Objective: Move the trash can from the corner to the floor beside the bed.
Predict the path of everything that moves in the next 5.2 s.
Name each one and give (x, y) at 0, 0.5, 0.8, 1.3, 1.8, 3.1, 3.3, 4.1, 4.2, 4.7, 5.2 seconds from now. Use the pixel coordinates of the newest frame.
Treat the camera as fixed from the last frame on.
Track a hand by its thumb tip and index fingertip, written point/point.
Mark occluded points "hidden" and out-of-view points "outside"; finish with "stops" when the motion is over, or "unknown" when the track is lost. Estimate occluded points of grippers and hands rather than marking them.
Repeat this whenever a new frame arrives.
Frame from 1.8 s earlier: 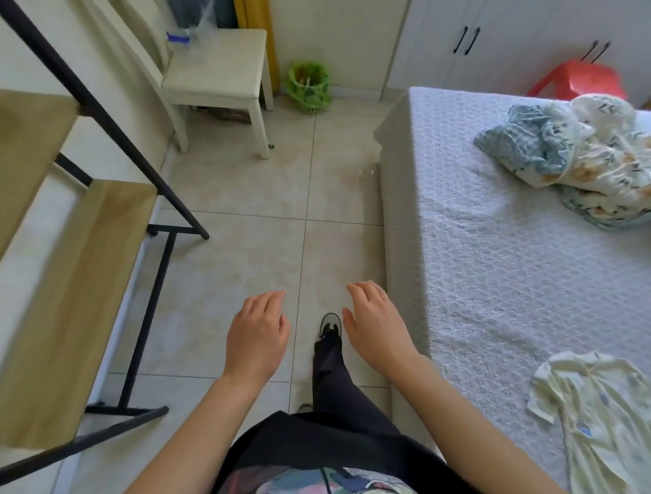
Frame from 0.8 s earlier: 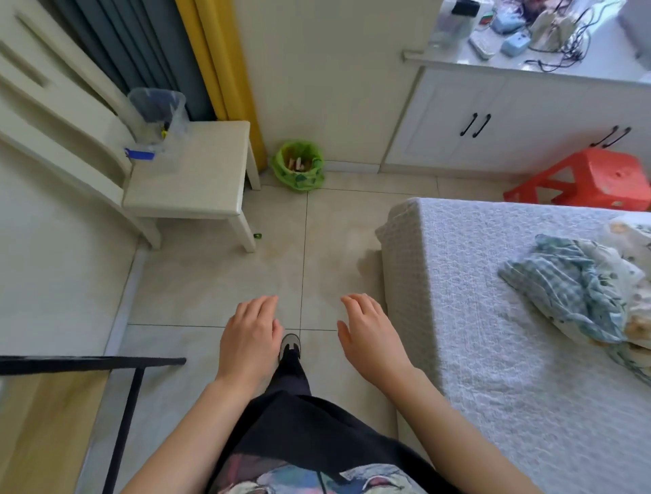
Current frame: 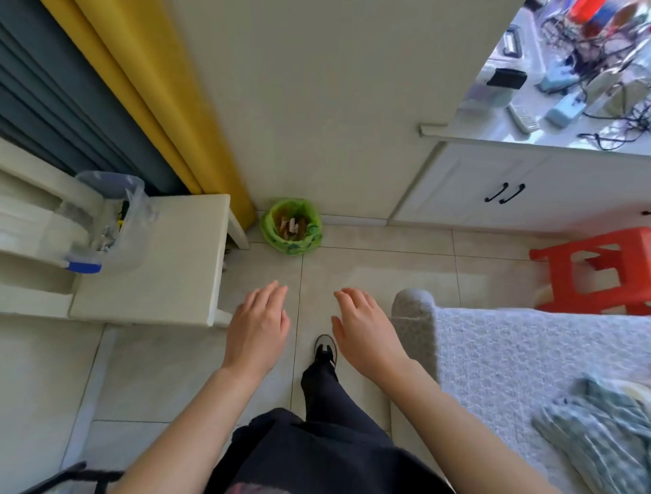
small trash can with green bag liner: (292, 226) (292, 226) (292, 226) (292, 226) (293, 228) (338, 193) (349, 192) (383, 244) (381, 256) (386, 391) outside
left hand: (279, 317)/(280, 291) (288, 235)/(287, 217) (280, 233)/(279, 223) (275, 232)/(271, 226) (275, 237)/(268, 227) (304, 195)/(290, 177) (315, 194)/(297, 173) (338, 225)/(335, 192) (336, 233)/(337, 197) (352, 343)/(377, 304) outside
right hand: (336, 319)/(340, 297) (325, 221)/(326, 211) (317, 222)/(320, 216) (313, 232)/(316, 226) (314, 227)/(317, 228) (380, 190)/(387, 185) (403, 191)/(410, 182) (439, 277)/(456, 268) (433, 296)/(451, 287) outside outside

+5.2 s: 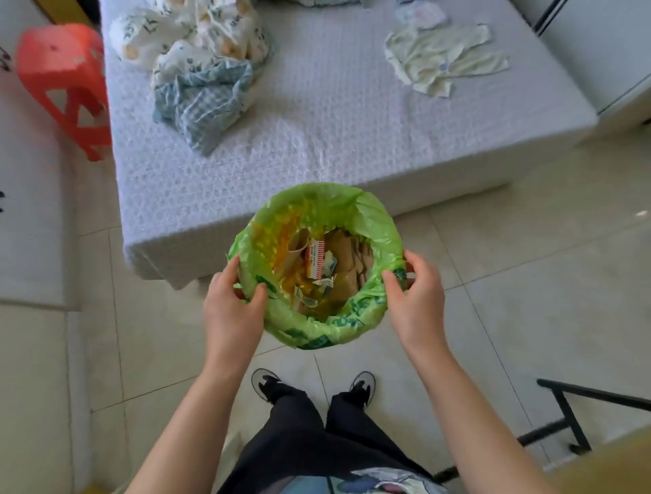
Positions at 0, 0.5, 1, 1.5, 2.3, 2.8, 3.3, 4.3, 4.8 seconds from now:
small trash can with green bag liner: (318, 265) (558, 282) (646, 249) outside outside outside outside outside outside
left hand: (261, 281)/(241, 247) (486, 269)/(475, 235) (581, 228)/(574, 201) outside outside outside outside outside outside
right hand: (387, 268)/(398, 247) (619, 317)/(634, 306) outside outside outside outside outside outside outside/(632, 87)

